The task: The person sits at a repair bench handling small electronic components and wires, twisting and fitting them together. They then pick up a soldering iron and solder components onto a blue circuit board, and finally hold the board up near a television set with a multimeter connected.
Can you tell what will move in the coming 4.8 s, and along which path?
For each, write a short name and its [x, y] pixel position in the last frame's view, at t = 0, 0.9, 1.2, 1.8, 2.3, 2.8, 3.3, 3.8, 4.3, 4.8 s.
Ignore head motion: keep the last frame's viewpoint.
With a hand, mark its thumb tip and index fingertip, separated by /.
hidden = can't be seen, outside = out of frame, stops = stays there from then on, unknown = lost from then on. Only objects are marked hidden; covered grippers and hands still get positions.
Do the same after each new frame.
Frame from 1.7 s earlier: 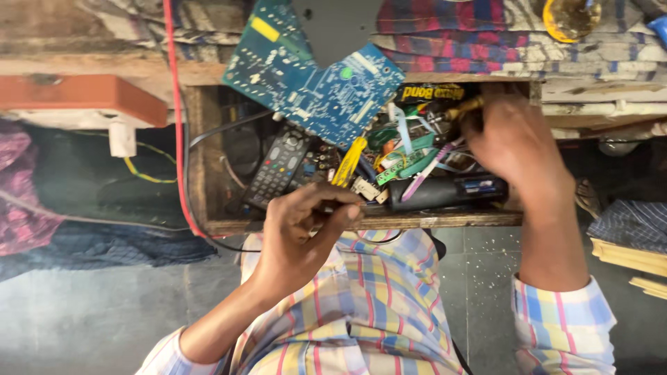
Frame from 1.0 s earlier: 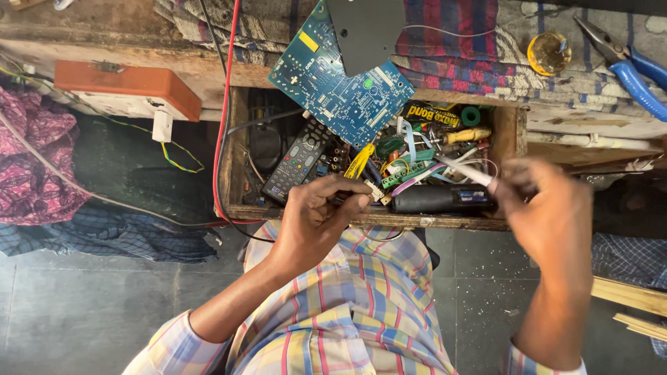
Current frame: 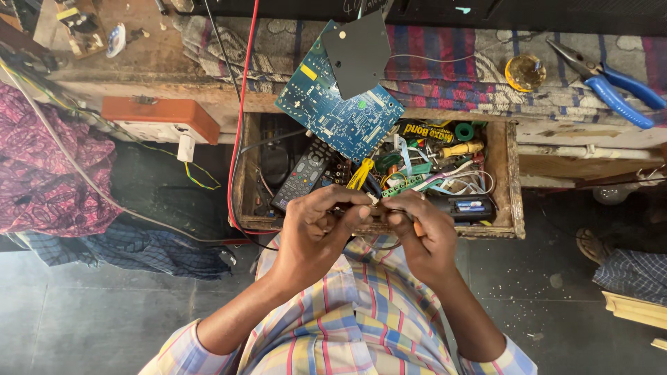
metal tweezers: hidden hidden hidden [440, 208] [444, 189] [447, 170] [395, 181] [395, 188] [434, 168] [418, 179]
tiny electronic component: [376, 208] [385, 220] [390, 224] [384, 212] [383, 203] [377, 198] [371, 194] [388, 203] [388, 195] [394, 192]
left hand: [363, 211]/[369, 201] [375, 222]/[379, 216] [379, 229]/[384, 219] [375, 221]/[378, 213] [374, 210]/[374, 202] [359, 206]/[339, 220] [360, 195]/[355, 190] [379, 209]/[382, 196] [379, 200]/[385, 189] [384, 200]/[391, 188]
right hand: [391, 217]/[388, 204] [382, 215]/[384, 208] [386, 220]/[386, 210] [436, 211]/[431, 200] [396, 211]/[386, 200] [438, 180]/[430, 188] [397, 196]/[393, 188] [389, 200]/[392, 207] [424, 187]/[420, 191] [405, 196]/[401, 188]

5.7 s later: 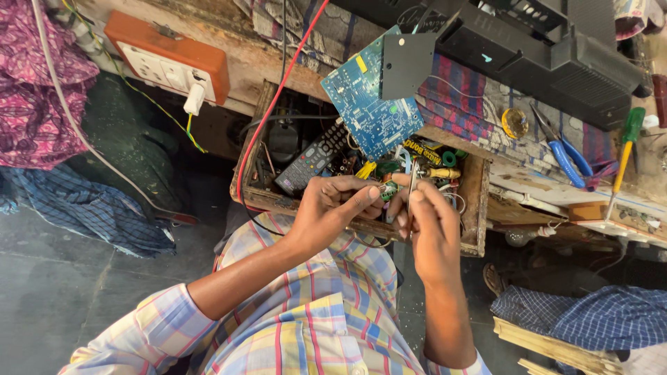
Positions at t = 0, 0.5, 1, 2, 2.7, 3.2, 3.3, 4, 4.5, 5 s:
metal tweezers: [413, 185] [388, 189] [449, 171] [387, 219] hidden hidden hidden hidden hidden hidden
tiny electronic component: [385, 191] [384, 195] [380, 197] hidden [369, 206] [368, 204] [372, 202] [370, 204] [366, 203] [358, 203]
left hand: [374, 192]/[383, 194] [376, 196]/[381, 192] [375, 198]/[378, 201] [344, 211]/[340, 215] [362, 206]/[367, 199] [360, 209]/[362, 199] [361, 207]/[364, 196] [359, 209]/[359, 198] [355, 207]/[357, 200] [353, 203]/[353, 198]
right hand: [411, 195]/[395, 181] [393, 200]/[389, 199] [431, 184]/[427, 187] [391, 224]/[398, 219] [464, 209]/[463, 207] [389, 209]/[393, 201] [383, 207]/[389, 200] [380, 206]/[383, 197] [374, 208]/[378, 198] [488, 128]/[536, 117]

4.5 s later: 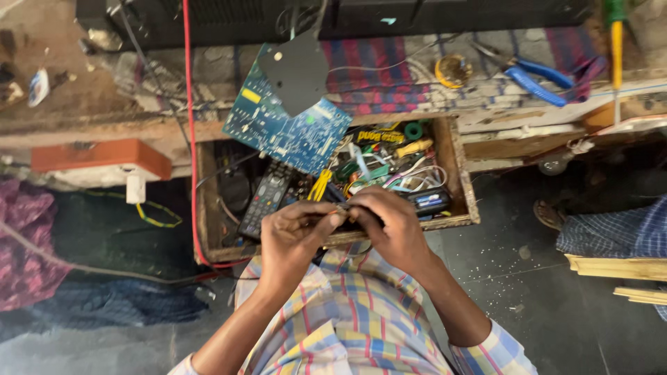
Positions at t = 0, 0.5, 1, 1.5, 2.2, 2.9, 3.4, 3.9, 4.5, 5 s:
blue circuit board: [287, 120] [287, 120] [287, 120] [287, 120] [287, 120] [293, 123] [325, 102] [410, 95] [411, 103] [407, 105]
black angular plate: [294, 73] [294, 73] [294, 73] [294, 73] [294, 73] [294, 73] [329, 61] hidden hidden hidden
round yellow flux tin: [453, 71] [456, 73] [386, 151] [373, 162] [377, 164] [448, 68] stops
tiny electronic component: [344, 209] [337, 213] [387, 160] [376, 165] [376, 171] hidden hidden hidden hidden hidden
left hand: [334, 217]/[335, 209] [331, 215]/[330, 209] [381, 168]/[376, 153] [370, 170]/[366, 158] [370, 177]/[366, 166] [242, 132]/[239, 127] [314, 150]/[311, 139] [361, 176]/[360, 166] [359, 185]/[359, 179] [346, 177]/[348, 171]
right hand: [354, 211]/[353, 201] [440, 82]/[482, 50] [379, 177]/[417, 128] [367, 186]/[397, 138] [373, 184]/[400, 134] [423, 109]/[452, 78] [331, 168]/[346, 133] [443, 134]/[454, 116] [439, 143]/[452, 123] [428, 148]/[446, 127]

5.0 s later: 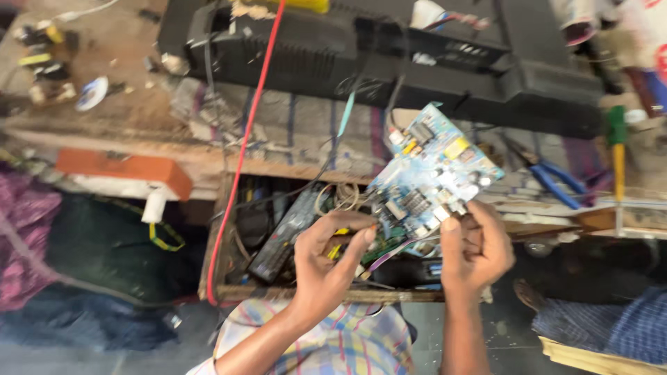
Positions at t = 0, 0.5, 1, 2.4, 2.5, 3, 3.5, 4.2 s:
blue circuit board: [432, 175] [380, 172] [386, 176] [372, 184] [383, 182] stops
black angular plate: hidden [382, 135] [377, 135] [378, 143] [376, 133] [355, 118] [365, 129] [365, 129]
left hand: [367, 234]/[368, 228] [340, 215]/[347, 211] [321, 209]/[335, 211] [332, 217]/[337, 220] [332, 217]/[337, 220] [331, 220]/[335, 223] [334, 221]/[338, 223] [346, 241]/[348, 235]
right hand: [448, 220]/[466, 204] [398, 217]/[396, 203] [380, 221]/[367, 208] [391, 136]/[398, 114] [392, 121]/[393, 98] [350, 101]/[341, 93] [436, 117]/[431, 107] [365, 247]/[366, 230]

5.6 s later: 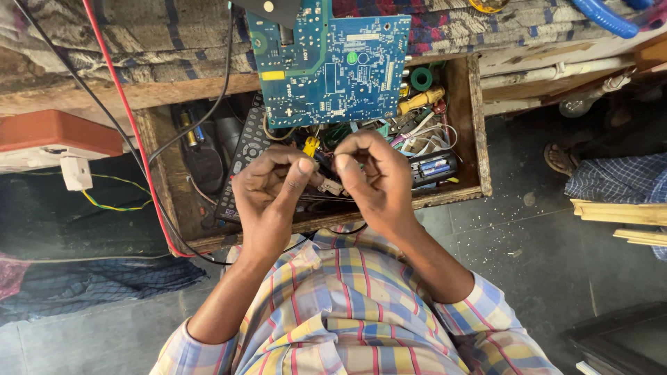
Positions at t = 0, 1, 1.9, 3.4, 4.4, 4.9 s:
green-handled wire cutters: hidden hidden hidden [420, 246] [389, 266] [392, 262]
tiny electronic component: [317, 164] [328, 155] [331, 164] [331, 150] stops
left hand: [305, 165]/[309, 163] [318, 164]/[319, 153] [317, 167]/[317, 162] [312, 154]/[315, 154] stops
right hand: [342, 160]/[341, 155] [362, 146]/[362, 143] [421, 128]/[420, 117] [417, 236]/[441, 188] [385, 294]/[378, 277] [394, 273]/[380, 264]

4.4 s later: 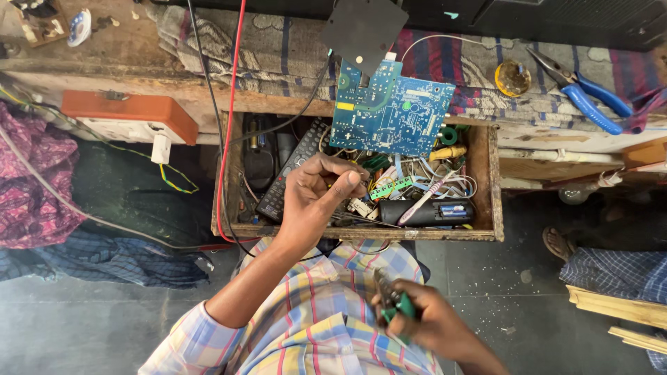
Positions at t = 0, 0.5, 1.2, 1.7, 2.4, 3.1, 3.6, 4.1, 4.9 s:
green-handled wire cutters: [392, 299] [395, 296] [421, 221] [371, 185] [361, 175] stops
tiny electronic component: [366, 173] [366, 177] [365, 178] [350, 157] [343, 150] stops
left hand: [352, 177]/[351, 175] [353, 180]/[351, 176] [352, 182]/[349, 177] [335, 160]/[339, 165] [327, 154]/[330, 162] [326, 154]/[330, 159] [323, 155]/[327, 163] stops
right hand: [385, 325]/[379, 309] [397, 305]/[383, 297] [412, 239]/[414, 188] [372, 193]/[366, 166] [356, 187]/[353, 164] [354, 185]/[352, 165] [353, 186]/[354, 169] stops

